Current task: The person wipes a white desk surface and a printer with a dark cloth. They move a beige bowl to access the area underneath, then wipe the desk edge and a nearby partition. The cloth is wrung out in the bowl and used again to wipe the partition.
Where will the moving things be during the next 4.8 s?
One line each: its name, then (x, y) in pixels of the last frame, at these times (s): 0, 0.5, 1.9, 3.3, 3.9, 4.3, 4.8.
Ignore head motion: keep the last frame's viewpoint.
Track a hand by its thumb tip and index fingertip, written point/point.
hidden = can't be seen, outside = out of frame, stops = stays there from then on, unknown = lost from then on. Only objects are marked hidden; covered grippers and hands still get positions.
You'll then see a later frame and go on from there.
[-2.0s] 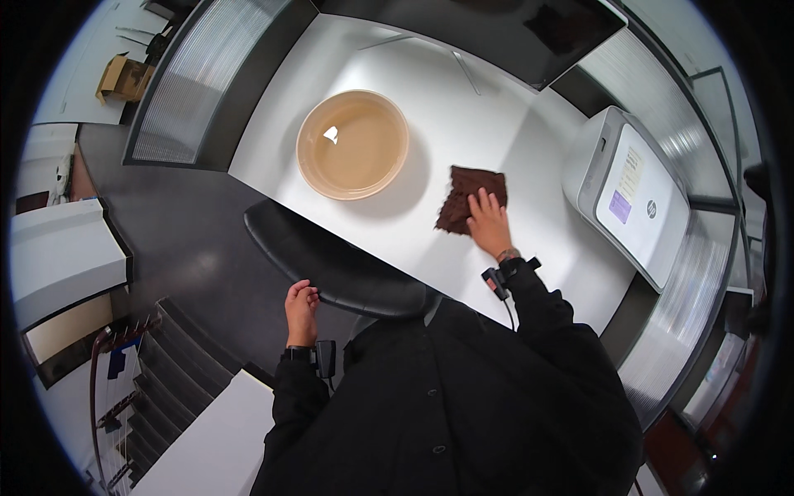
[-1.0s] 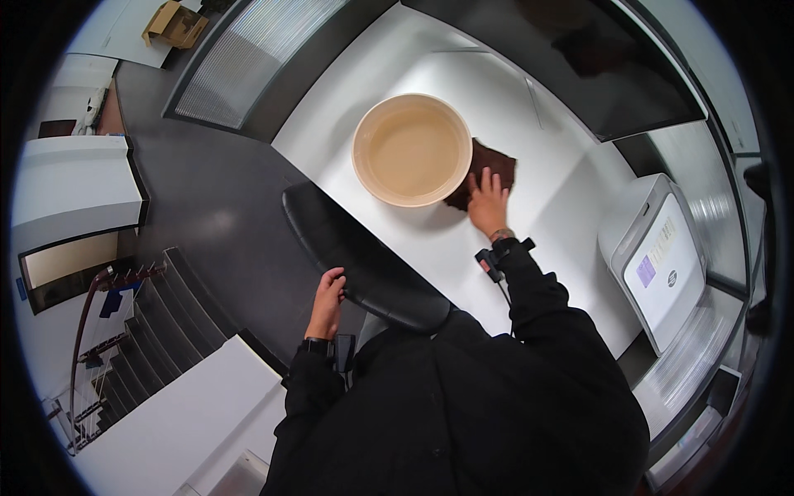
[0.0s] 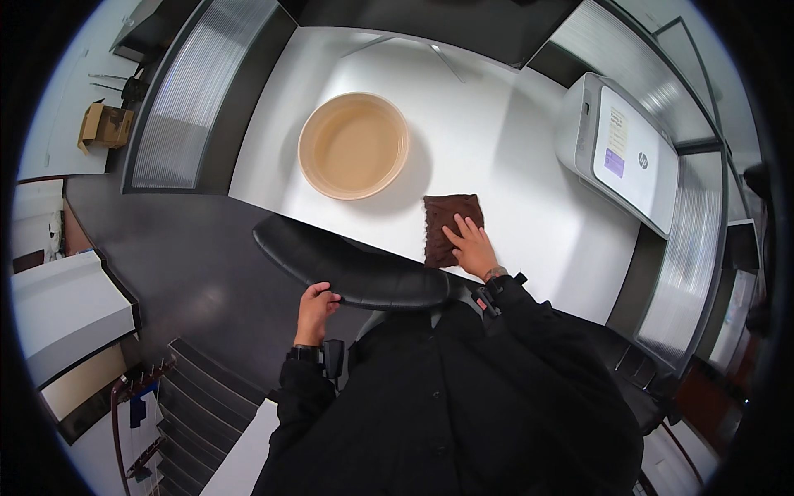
dark brown cloth: (452, 227) (486, 163) (485, 88) (496, 127) (450, 204) (425, 221) (465, 142)
left hand: (328, 293)/(329, 285) (327, 295)/(326, 288) (346, 314)/(331, 299) (344, 306)/(332, 292) (333, 311)/(329, 298) (328, 299)/(325, 295) (332, 298)/(322, 299)
right hand: (456, 251)/(444, 229) (485, 183)/(483, 158) (495, 89)/(497, 82) (491, 146)/(492, 125) (452, 233)/(442, 209) (427, 247)/(418, 225) (471, 160)/(466, 136)

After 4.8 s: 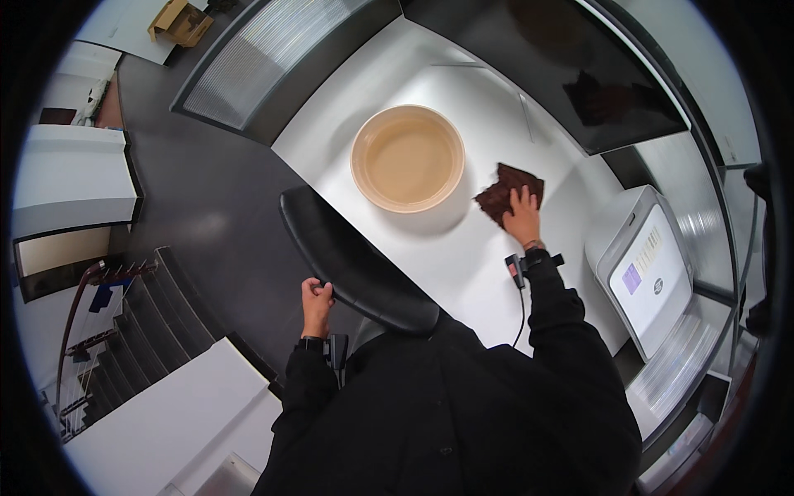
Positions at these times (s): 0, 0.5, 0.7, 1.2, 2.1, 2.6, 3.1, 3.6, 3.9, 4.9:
dark brown cloth: (510, 195) (534, 168) (496, 170) (444, 220) (524, 210) (557, 292) (528, 342) (516, 359) (513, 369) (500, 293)
left hand: (330, 285)/(320, 282) (327, 286)/(315, 286) (328, 286)/(316, 286) (333, 281)/(322, 281) (325, 281)/(317, 285) (318, 273)/(309, 278) (328, 269)/(334, 271) (298, 358)/(302, 358) (302, 360)/(304, 359) (310, 365)/(313, 364)
right hand: (508, 213)/(513, 189) (521, 185)/(527, 164) (489, 193)/(488, 170) (447, 238)/(437, 219) (519, 231)/(525, 208) (546, 305)/(561, 290) (520, 358)/(525, 344) (518, 371)/(524, 356) (515, 382)/(522, 367) (494, 304)/(505, 286)

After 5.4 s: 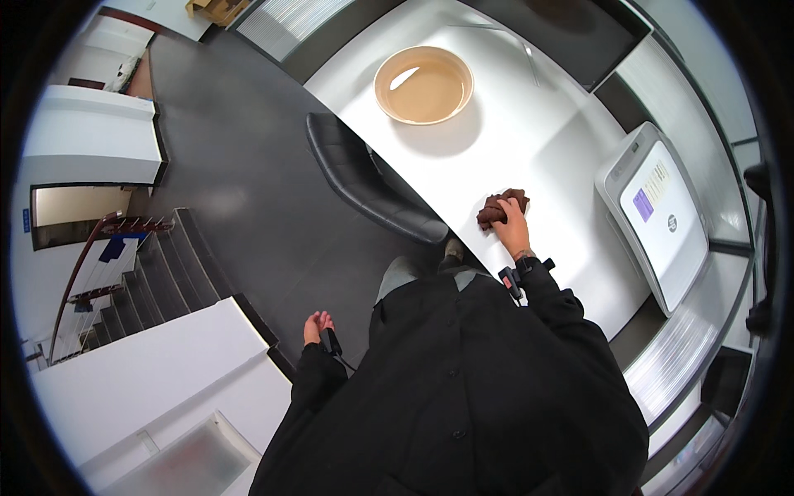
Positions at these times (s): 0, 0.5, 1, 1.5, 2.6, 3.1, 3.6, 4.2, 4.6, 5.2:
dark brown cloth: (502, 208) (494, 178) (542, 229) (512, 205) (376, 124) (391, 130) (448, 161) stops
left hand: (313, 313)/(317, 311) (319, 343)/(321, 341) (313, 268)/(318, 266) (308, 286)/(312, 285) (272, 246)/(278, 246) (287, 287)/(293, 287) (301, 276)/(306, 276) (307, 287)/(312, 287) (300, 312)/(305, 310) (292, 342)/(296, 340)
right hand: (496, 222)/(500, 202) (489, 194)/(491, 175) (541, 243)/(542, 228) (506, 219)/(511, 203) (380, 154)/(374, 139) (400, 164)/(391, 151) (448, 197)/(438, 178) (419, 236)/(422, 218) (407, 244)/(410, 213) (416, 225)/(418, 204)

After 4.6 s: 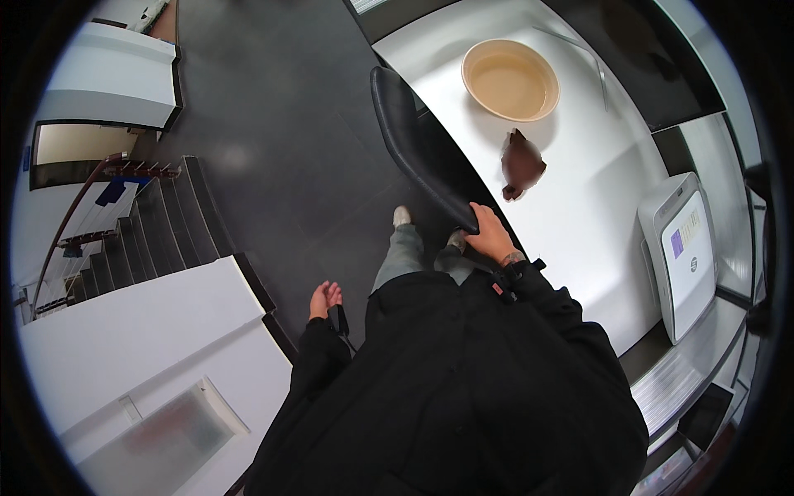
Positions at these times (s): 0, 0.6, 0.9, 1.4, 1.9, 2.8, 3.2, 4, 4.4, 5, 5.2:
dark brown cloth: (521, 164) (521, 164) (521, 164) (521, 164) (521, 164) (521, 164) (521, 164) (521, 162) (529, 163) (471, 137) (457, 117)
black office chair: (416, 155) (431, 148) (434, 143) (437, 145) (444, 149) (495, 226) (512, 258) (478, 212) stops
left hand: (323, 284)/(328, 282) (306, 315)/(310, 313) (315, 333)/(318, 331) (314, 309)/(318, 306) (316, 308)/(319, 306) (312, 301)/(318, 299) (315, 289)/(320, 287) (312, 307)/(316, 306) (289, 270)/(293, 269) (279, 200)/(284, 200) (280, 206)/(284, 207)
right hand: (465, 233)/(473, 202) (476, 215)/(482, 195) (480, 211)/(489, 193) (481, 211)/(488, 194) (490, 220)/(500, 204) (536, 307)/(543, 287) (546, 348)/(549, 328) (529, 195)/(530, 186) (531, 177)/(539, 169) (471, 156)/(488, 150) (456, 139)/(471, 132)

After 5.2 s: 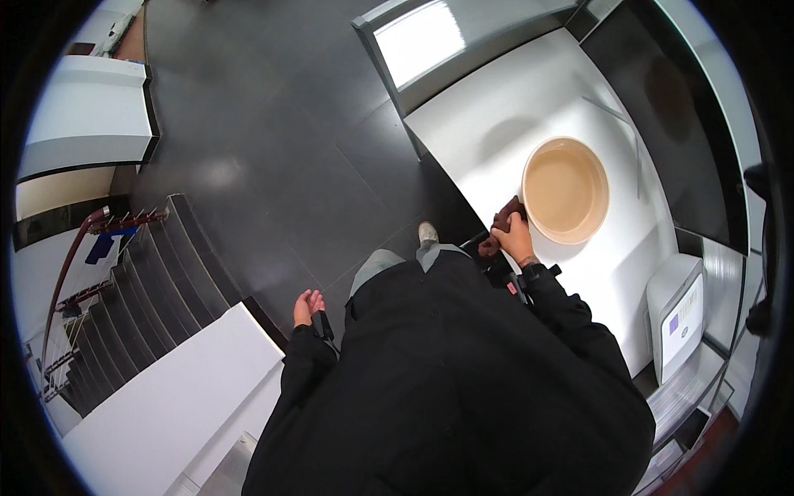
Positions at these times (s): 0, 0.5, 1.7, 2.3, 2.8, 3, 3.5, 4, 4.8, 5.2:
dark brown cloth: (504, 222) (476, 175) (496, 159) (464, 110) (532, 101) (540, 111) (457, 130) (519, 134) (498, 82) (552, 70)
left hand: (306, 292)/(310, 290) (303, 265)/(308, 264) (285, 170)/(289, 172) (303, 143)/(308, 145) (282, 212)/(284, 214) (290, 201)/(293, 203) (305, 166)/(309, 169) (309, 163)/(313, 167) (285, 186)/(289, 189) (264, 232)/(266, 234)
right hand: (494, 231)/(509, 221) (465, 186)/(481, 177) (494, 175)/(513, 177) (459, 146)/(460, 127) (521, 126)/(530, 113) (526, 133)/(536, 123) (459, 163)/(455, 153) (494, 161)/(514, 147) (482, 111)/(485, 98) (538, 90)/(544, 79)

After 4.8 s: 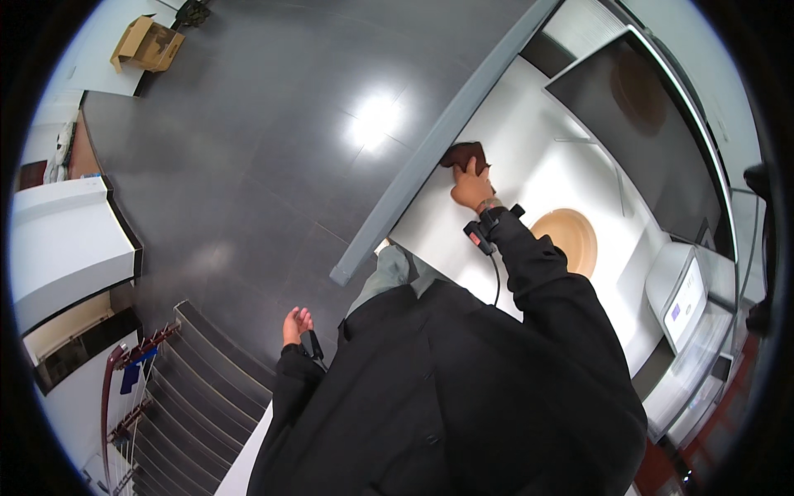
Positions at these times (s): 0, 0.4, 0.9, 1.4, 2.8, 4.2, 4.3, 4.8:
dark brown cloth: (466, 159) (515, 115) (546, 123) (509, 109) (534, 175) (489, 227) (470, 231) (429, 240)
left hand: (293, 306)/(297, 305) (292, 352)/(294, 352) (295, 345)/(298, 343) (315, 371)/(317, 369) (293, 315)/(296, 314) (281, 277)/(285, 277) (286, 283)/(289, 283) (267, 292)/(271, 291)
right hand: (456, 186)/(455, 166) (503, 133)/(505, 115) (532, 136)/(538, 124) (486, 129)/(483, 108) (515, 173)/(516, 174) (465, 246)/(474, 227) (452, 254)/(456, 234) (429, 264)/(422, 253)

